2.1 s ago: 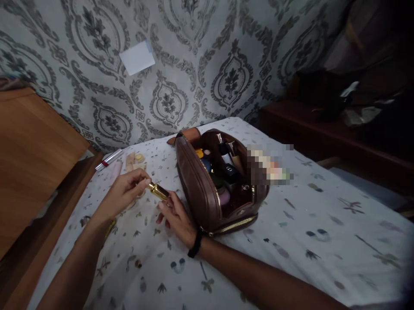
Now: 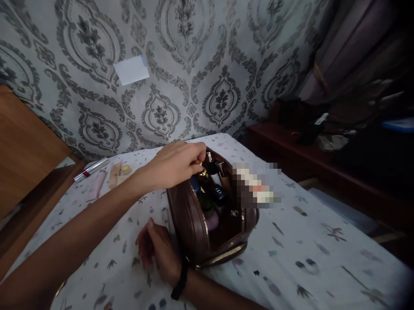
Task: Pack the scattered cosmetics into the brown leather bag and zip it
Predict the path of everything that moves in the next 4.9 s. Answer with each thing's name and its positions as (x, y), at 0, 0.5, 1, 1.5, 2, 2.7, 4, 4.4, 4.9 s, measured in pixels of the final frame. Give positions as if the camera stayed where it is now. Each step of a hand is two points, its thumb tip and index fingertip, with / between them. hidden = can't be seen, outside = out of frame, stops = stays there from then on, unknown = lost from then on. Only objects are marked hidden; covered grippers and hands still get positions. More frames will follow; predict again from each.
left hand: (198, 166)/(200, 165) (201, 173)/(204, 172) (202, 176)/(201, 173) (195, 171)/(204, 176) (191, 177)/(197, 184) (190, 173)/(199, 181) (206, 172)/(199, 172) (194, 181)/(183, 185) (193, 195)/(182, 199)

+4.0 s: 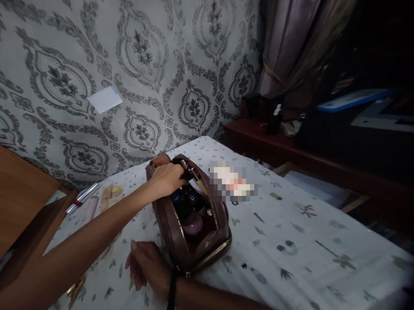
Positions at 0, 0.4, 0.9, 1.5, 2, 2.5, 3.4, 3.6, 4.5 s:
left hand: (183, 179)/(179, 180) (170, 191)/(161, 197) (173, 204)/(162, 210) (174, 209)/(162, 215) (179, 198)/(166, 208) (137, 188)/(143, 192) (115, 233)/(115, 226) (114, 236)/(115, 230) (97, 203)/(97, 204)
right hand: (132, 235)/(127, 267) (130, 234)/(127, 267) (129, 234)/(126, 266) (130, 234)/(127, 267) (129, 235)/(127, 267) (129, 237)/(126, 267) (118, 250)/(124, 270) stops

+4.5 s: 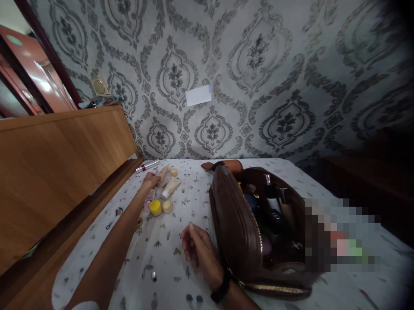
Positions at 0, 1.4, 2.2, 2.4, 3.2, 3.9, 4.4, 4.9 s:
large peach-beige cosmetic tube: (162, 175) (176, 228) (192, 231) (197, 233) (214, 233) outside (256, 186) (251, 188)
left hand: (162, 174)/(160, 175) (160, 194)/(156, 206) unknown
right hand: (189, 222)/(181, 239) (175, 244)/(176, 224) (177, 249)/(188, 220) (183, 246)/(191, 222) (212, 241)/(216, 223) (389, 194)/(387, 182) (248, 183)/(251, 174) (241, 194)/(240, 190)

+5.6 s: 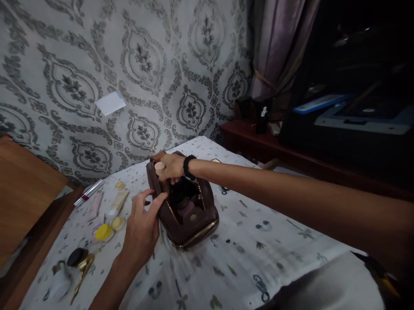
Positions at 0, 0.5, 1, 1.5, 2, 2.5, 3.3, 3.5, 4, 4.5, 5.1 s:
left hand: (150, 211)/(165, 194) (148, 211)/(164, 195) (150, 211)/(164, 194) (149, 205)/(164, 189) (164, 171)/(164, 163) unknown
right hand: (160, 181)/(161, 179) (165, 162)/(161, 161) (177, 198)/(179, 204) (184, 184)/(182, 188) (207, 174)/(200, 177) (214, 179)/(208, 182) (218, 188)/(214, 190) (219, 190)/(215, 192) (220, 193)/(215, 196) stops

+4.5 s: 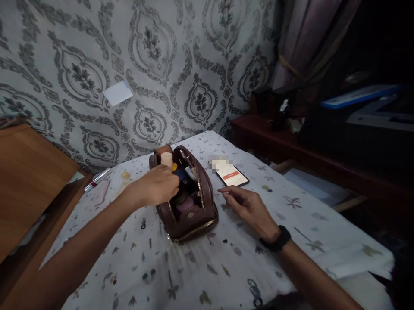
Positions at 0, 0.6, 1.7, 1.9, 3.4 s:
left hand: (176, 189)/(167, 194) (169, 197)/(162, 205) (171, 196)/(168, 203) (172, 196)/(165, 202) (173, 199)/(168, 204)
right hand: (223, 193)/(218, 195) (223, 193)/(218, 195) (223, 193)/(217, 194) (224, 192)/(218, 193) (181, 181)/(178, 181)

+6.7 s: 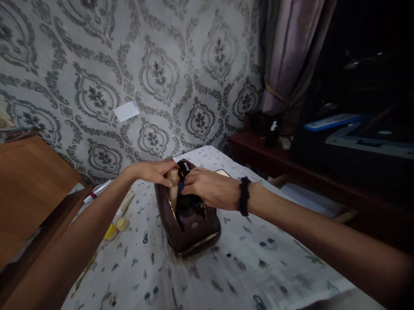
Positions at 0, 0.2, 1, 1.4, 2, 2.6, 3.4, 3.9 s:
small clear vial with silver cap: hidden hidden (115, 298) (115, 298) (116, 269) (124, 253) (124, 264) (127, 251)
left hand: (173, 185)/(181, 173) (172, 177)/(177, 164) (75, 271)/(82, 263) (66, 287)/(75, 279) (70, 290)/(79, 279) (98, 280)/(106, 268) (118, 265)/(123, 264) unknown

